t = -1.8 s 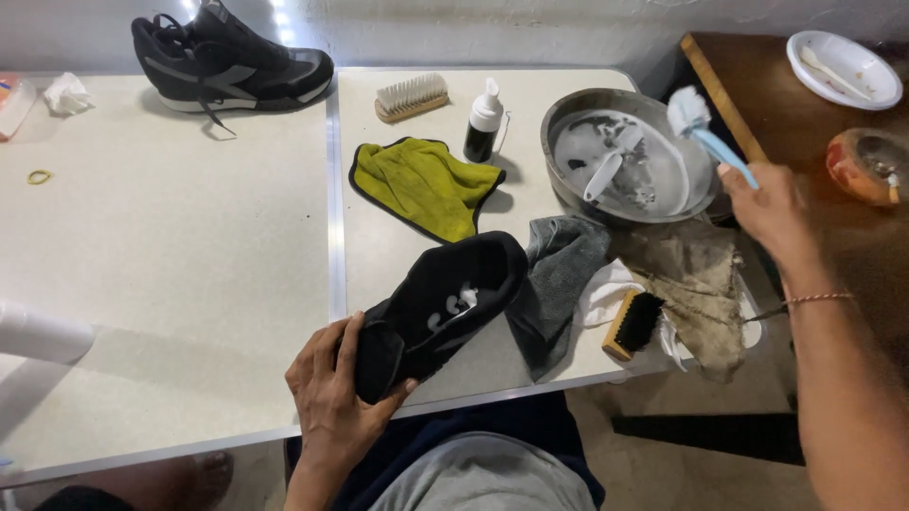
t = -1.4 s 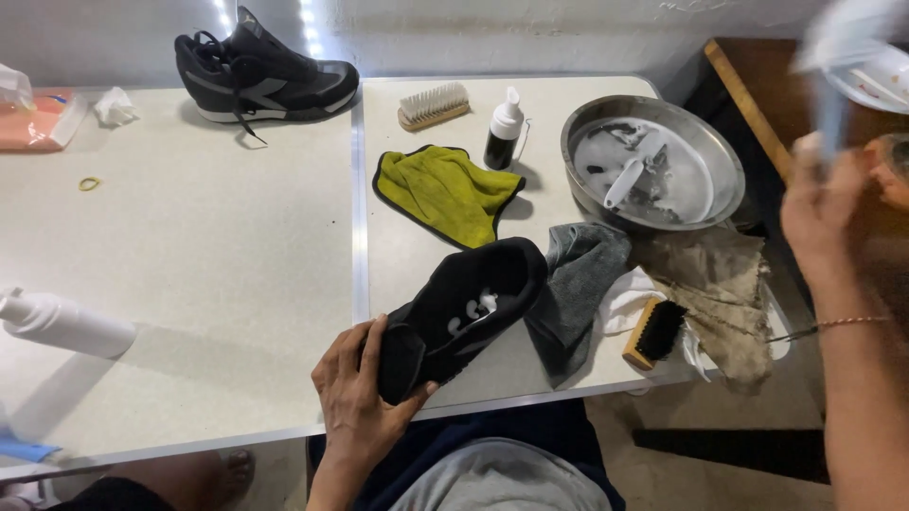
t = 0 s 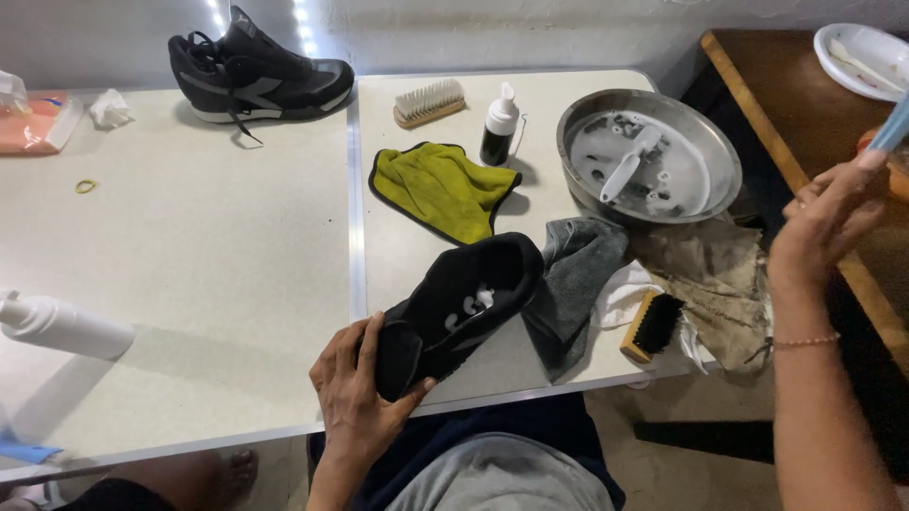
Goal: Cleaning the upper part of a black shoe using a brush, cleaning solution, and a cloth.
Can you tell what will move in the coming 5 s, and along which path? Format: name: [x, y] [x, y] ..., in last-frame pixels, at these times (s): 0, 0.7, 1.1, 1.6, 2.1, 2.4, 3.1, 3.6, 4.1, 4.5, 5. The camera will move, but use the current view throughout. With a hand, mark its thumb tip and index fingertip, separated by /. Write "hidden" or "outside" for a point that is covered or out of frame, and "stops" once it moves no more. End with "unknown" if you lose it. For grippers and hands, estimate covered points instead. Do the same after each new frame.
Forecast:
black sneaker: [454, 311] [455, 316] [454, 317] [456, 311] [456, 312] [454, 319] [457, 315] [454, 324] [442, 326] stops
light blue long-handled brush: [889, 133] [740, 155] [723, 169] [806, 137] [750, 162] [768, 161] [719, 176] [562, 294] [537, 285] [474, 316] [474, 318]
left hand: [430, 383]/[378, 319] [432, 383]/[379, 318] [431, 383]/[379, 320] [431, 383]/[378, 319] [431, 382]/[378, 318] [431, 384]/[377, 321] [430, 383]/[381, 317] [419, 382]/[398, 325] [386, 360]/[339, 305] [401, 360]/[369, 306] [400, 354]/[373, 306]
right hand: [846, 156]/[806, 191] [743, 179]/[762, 221] [736, 191]/[751, 227] [783, 181]/[766, 197] [768, 192]/[751, 213] [779, 192]/[758, 209] [720, 207]/[726, 240] [618, 312]/[587, 275] [555, 289]/[587, 279] [490, 317]/[516, 310] [494, 320]/[516, 315]

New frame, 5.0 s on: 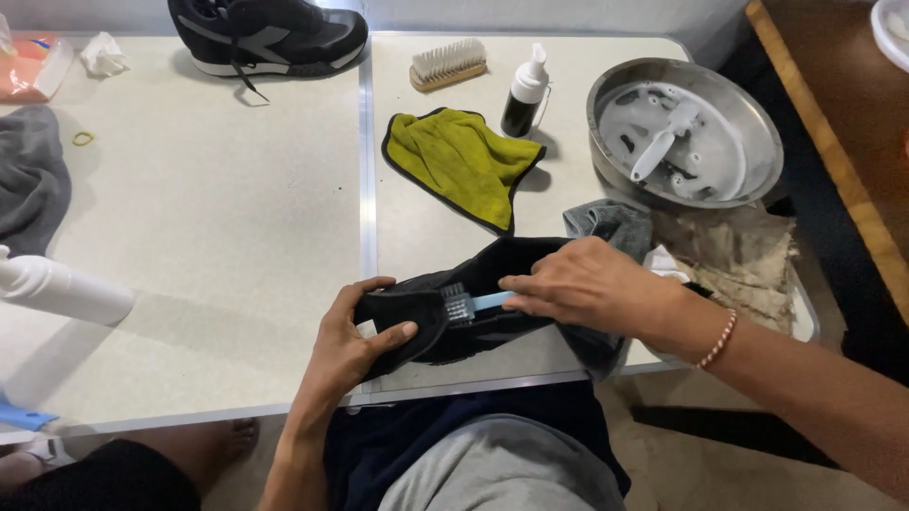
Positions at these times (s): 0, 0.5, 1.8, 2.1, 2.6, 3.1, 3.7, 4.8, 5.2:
black sneaker: [462, 305] [466, 304] [488, 311] [487, 315] [495, 306] [494, 302] [494, 299] [510, 313] [509, 312]
light blue long-handled brush: [500, 298] [501, 298] [566, 310] [526, 319] [558, 312] [582, 291] [540, 293] [554, 332] [616, 317]
left hand: [419, 332]/[391, 279] [422, 329]/[396, 277] [416, 338]/[405, 321] [425, 337]/[416, 321] [433, 336]/[425, 321] [425, 336]/[417, 318] [432, 334]/[423, 319] [434, 336]/[429, 324] [429, 342]/[427, 327]
right hand: [522, 301]/[544, 298] [517, 298]/[554, 295] [594, 328]/[590, 313] [562, 332]/[561, 328] [550, 319]/[563, 315] [577, 306]/[606, 295] [538, 307]/[573, 300] [551, 346]/[580, 337] [610, 333]/[662, 330]

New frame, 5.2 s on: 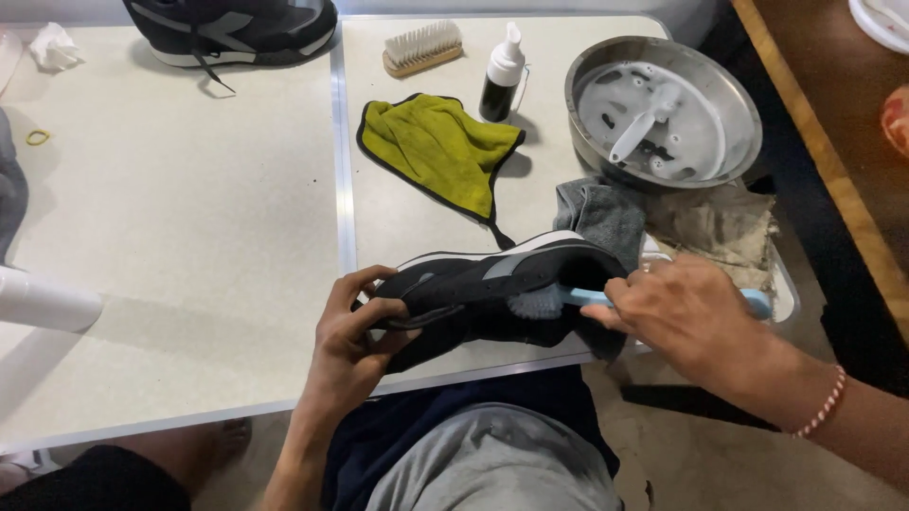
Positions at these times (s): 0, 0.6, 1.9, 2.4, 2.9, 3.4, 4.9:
black sneaker: [490, 298] [485, 289] [463, 286] [479, 307] [475, 315] stops
light blue long-handled brush: [599, 298] [553, 315] [550, 238] [551, 232] [523, 294] [522, 315] [456, 294]
left hand: [410, 332]/[407, 318] [404, 334]/[402, 317] [421, 347]/[390, 340] [417, 297]/[428, 251] [430, 313]/[453, 307] [380, 275]/[376, 237] [370, 261]/[387, 238]
right hand: [594, 314]/[645, 308] [546, 316]/[589, 327] [596, 289]/[570, 220] [575, 272]/[563, 228] [572, 348]/[536, 292] [568, 350]/[533, 310] [482, 305]/[461, 285]

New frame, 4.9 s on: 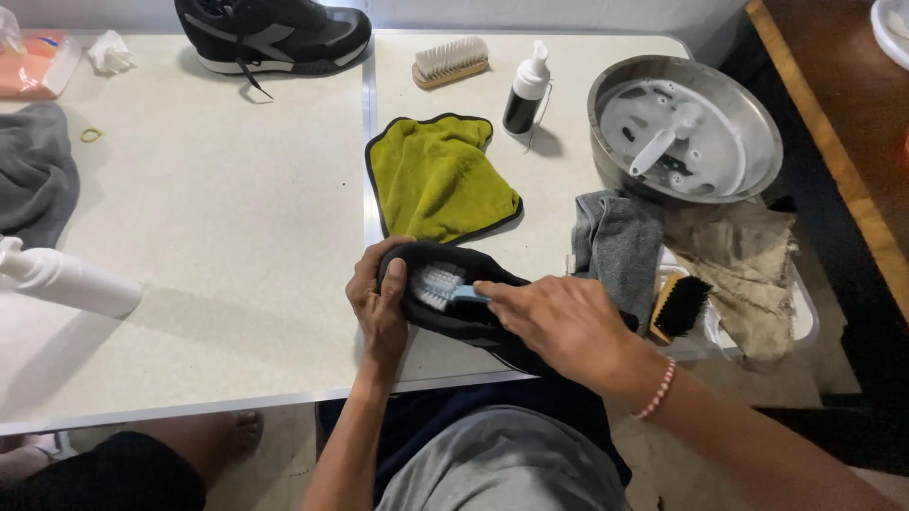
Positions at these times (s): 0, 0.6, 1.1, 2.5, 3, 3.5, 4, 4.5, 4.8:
light blue long-handled brush: [476, 294] [462, 291] [487, 298] [497, 298] [488, 287] [500, 292] [530, 290] [547, 301] [484, 282]
left hand: [398, 258]/[413, 238] [397, 256]/[414, 238] [401, 258]/[416, 240] [411, 256]/[422, 239] [417, 256]/[427, 237] stops
right hand: [501, 305]/[481, 286] [486, 308]/[460, 283] [528, 310]/[480, 289] [526, 320]/[499, 291] [499, 290]/[495, 282] [512, 301]/[552, 312] [540, 293]/[590, 322] [561, 308]/[611, 326] [478, 289]/[529, 312]

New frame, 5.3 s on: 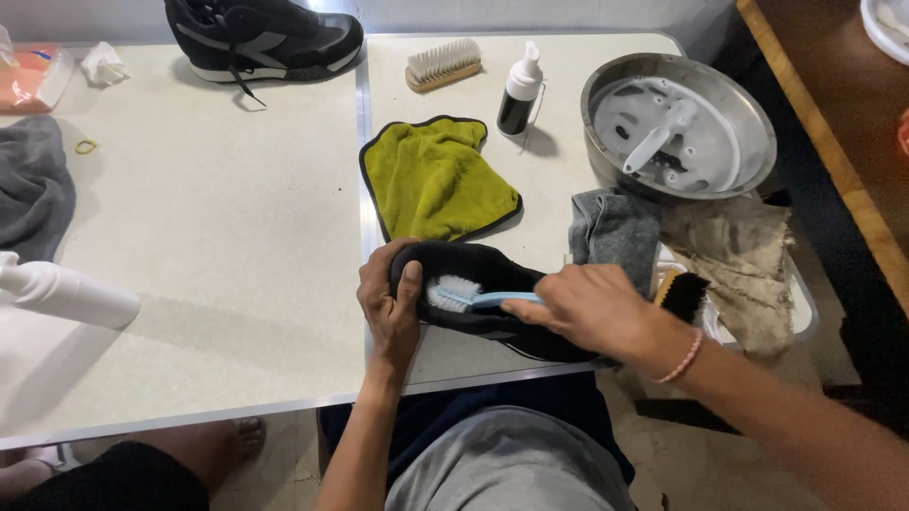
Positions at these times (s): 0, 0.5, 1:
right hand: [513, 304]/[563, 318] [528, 319]/[572, 317] [523, 323]/[559, 315]

